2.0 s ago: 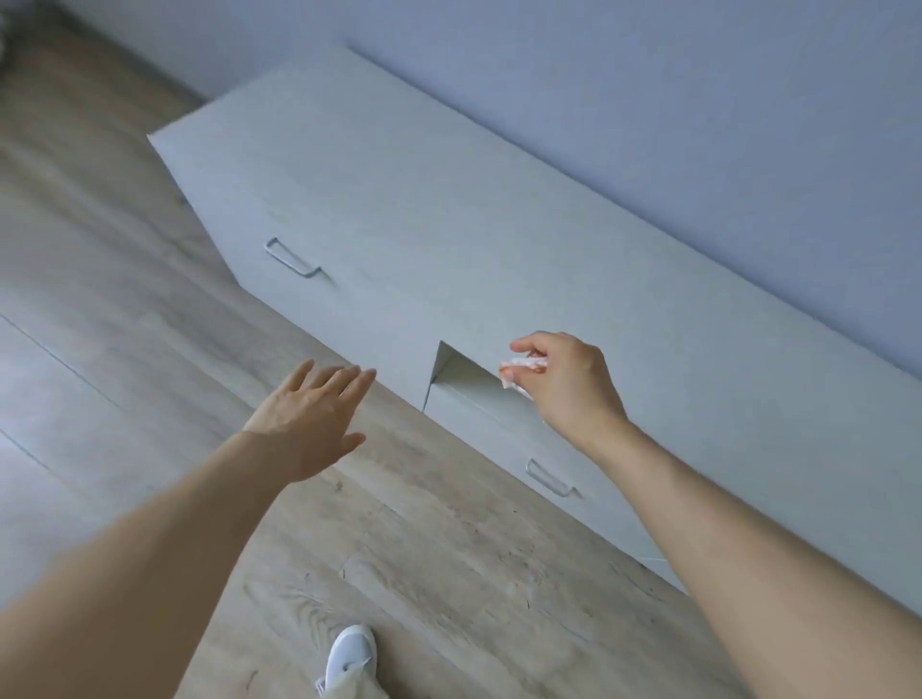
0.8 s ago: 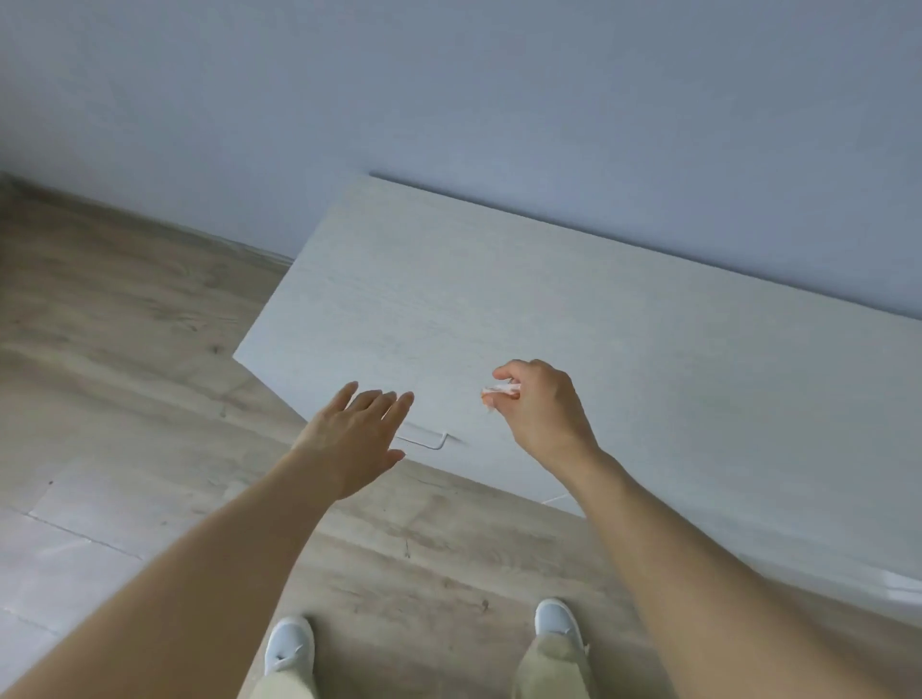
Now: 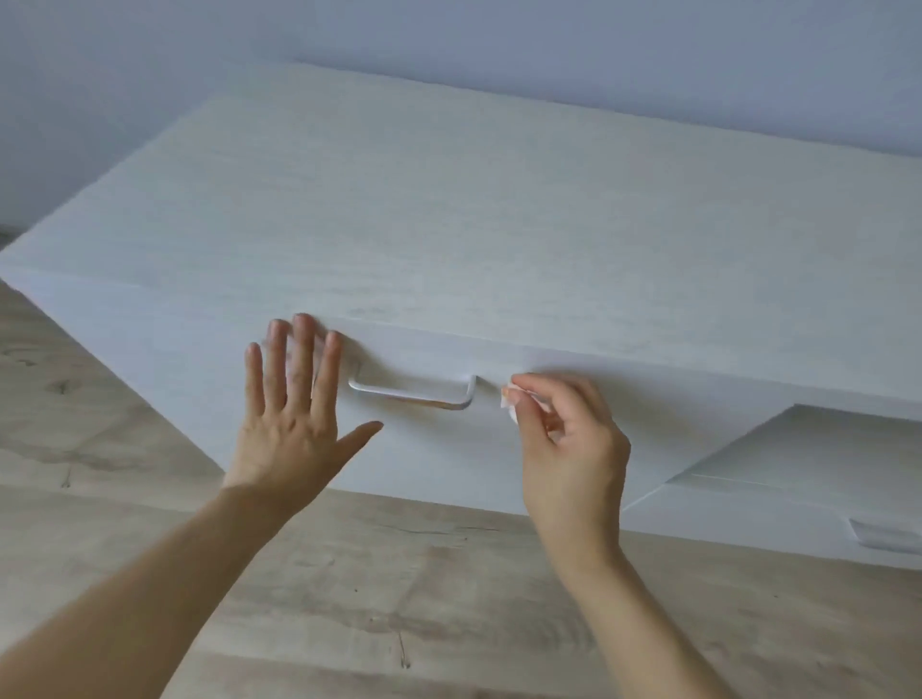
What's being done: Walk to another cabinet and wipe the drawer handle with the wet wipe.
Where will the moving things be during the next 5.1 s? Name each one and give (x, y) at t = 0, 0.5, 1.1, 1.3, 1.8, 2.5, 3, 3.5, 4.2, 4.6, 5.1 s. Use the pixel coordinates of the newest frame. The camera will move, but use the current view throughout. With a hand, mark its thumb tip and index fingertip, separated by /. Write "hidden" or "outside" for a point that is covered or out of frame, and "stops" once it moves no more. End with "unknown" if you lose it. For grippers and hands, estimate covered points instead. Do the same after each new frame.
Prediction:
crumpled white wet wipe: (514, 401) (466, 433) (459, 438) (458, 445) (447, 396) (448, 396) (434, 396) (441, 400) (432, 403) (415, 395) (414, 393)
left hand: (378, 414)/(328, 321) (407, 399)/(331, 328) (411, 397)/(328, 326) (411, 398)/(329, 328) (413, 393)/(326, 327) stops
right hand: (518, 393)/(511, 386) (478, 399)/(469, 387) (467, 399)/(461, 397) (466, 409)/(461, 408) (461, 400)/(458, 397) (464, 401)/(459, 396) (450, 396)/(444, 393) (458, 400)/(450, 394) (441, 401)/(437, 393) (429, 396)/(425, 388) (422, 390)/(422, 383)

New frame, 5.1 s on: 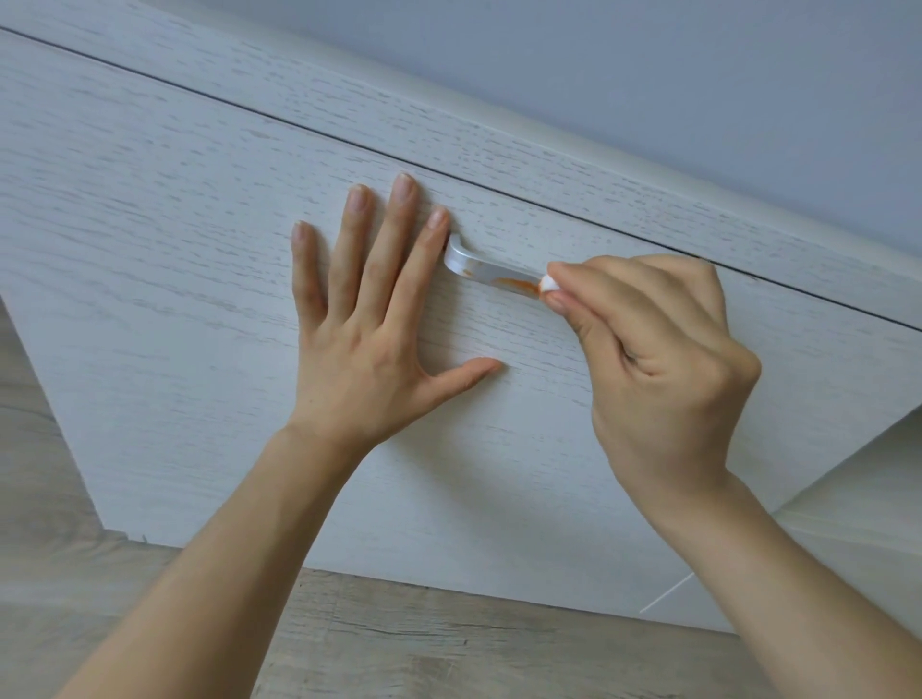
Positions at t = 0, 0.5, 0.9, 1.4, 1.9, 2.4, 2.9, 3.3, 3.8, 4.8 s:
crumpled white wet wipe: (549, 284) (540, 287) (523, 276) (522, 278) (526, 281) (529, 282) (505, 279) (496, 271) (484, 266) (479, 253)
left hand: (499, 335)/(420, 198) (499, 335)/(421, 196) (500, 334)/(420, 197) (501, 336)/(424, 195) (498, 336)/(423, 197) (498, 335)/(422, 196) (497, 333)/(423, 197) (480, 322)/(380, 186) stops
right hand: (571, 273)/(566, 267) (563, 279)/(559, 266) (549, 270)/(546, 261) (547, 273)/(541, 262) (541, 271)/(538, 262) (545, 279)/(545, 262) (521, 267)/(517, 254) (515, 261)/(513, 250) (502, 257)/(501, 244) (488, 200)/(473, 182)

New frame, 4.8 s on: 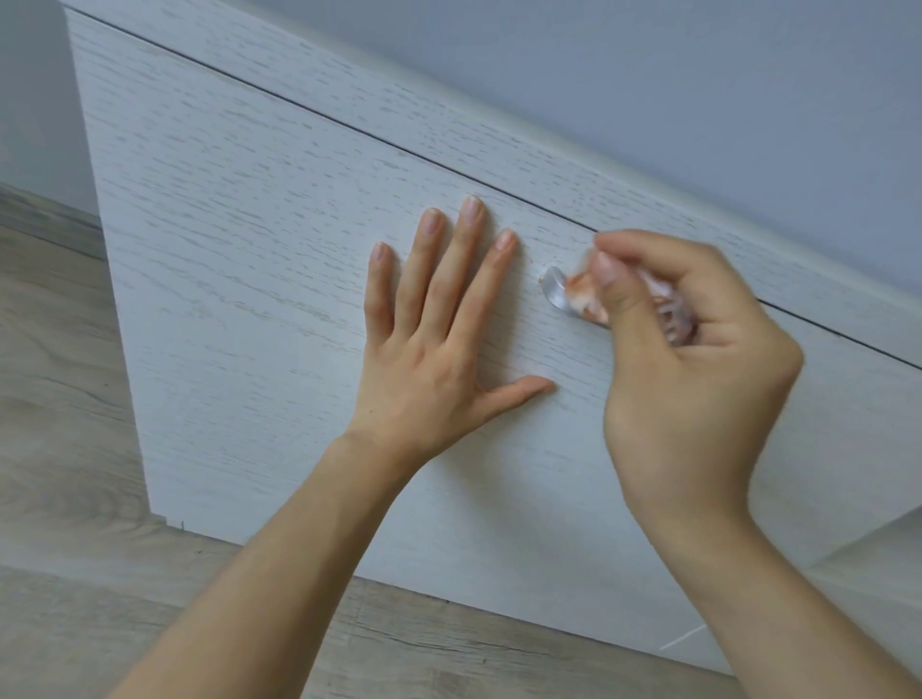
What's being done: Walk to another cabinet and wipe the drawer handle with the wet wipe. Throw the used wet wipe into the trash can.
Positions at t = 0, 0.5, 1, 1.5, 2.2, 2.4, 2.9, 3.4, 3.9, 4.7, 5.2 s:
crumpled white wet wipe: (594, 295) (559, 300) (605, 314) (551, 294) (736, 368) (746, 401) (680, 411) (675, 398) outside hidden hidden
left hand: (553, 351)/(483, 219) (554, 350)/(487, 223) (555, 356)/(485, 221) (549, 350)/(486, 223) (550, 357)/(484, 223) (554, 359)/(481, 222) (569, 361)/(513, 213) (548, 342)/(502, 176) (745, 56)/outside unknown
right hand: (608, 248)/(601, 231) (569, 292)/(569, 278) (618, 308)/(619, 292) (574, 274)/(560, 274) (750, 368)/(749, 351) (754, 353)/(774, 329) (724, 351)/(734, 329) (690, 371)/(689, 342) outside unknown

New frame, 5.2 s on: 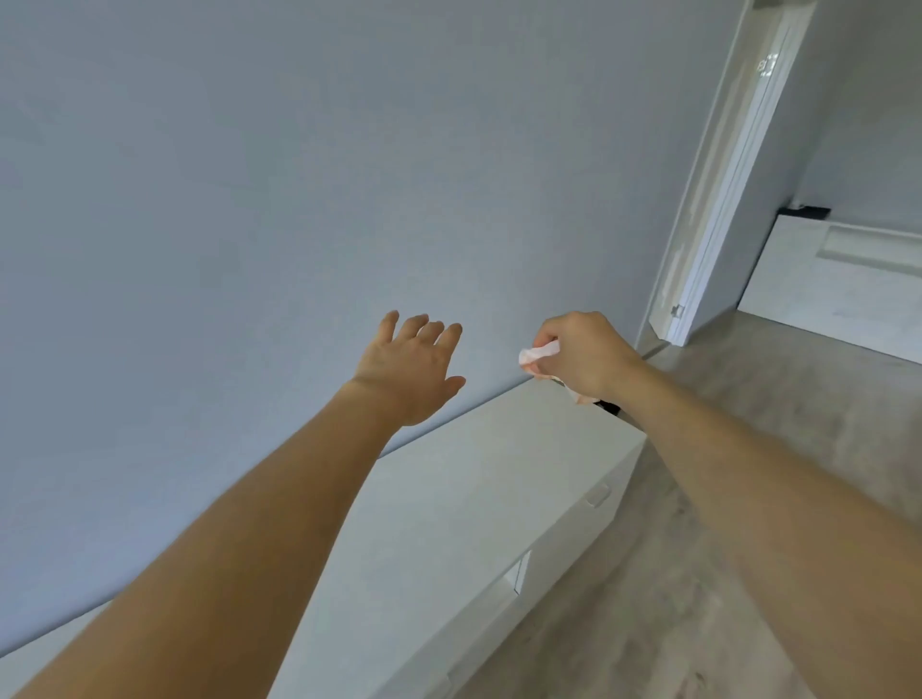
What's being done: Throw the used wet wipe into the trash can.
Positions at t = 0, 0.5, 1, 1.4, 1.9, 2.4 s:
crumpled white wet wipe: (542, 355) (639, 291) (743, 268) (732, 262) (689, 269) (617, 347)
left hand: (463, 369)/(457, 313) (576, 296)/(575, 263) (679, 277)/(674, 254) (683, 277)/(676, 259) (655, 295)/(645, 284) (618, 369)/(604, 366)
right hand: (532, 360)/(539, 369) (634, 294)/(636, 297) (748, 272)/(747, 277) (735, 266)/(734, 268) (688, 272)/(691, 272) (617, 345)/(621, 346)

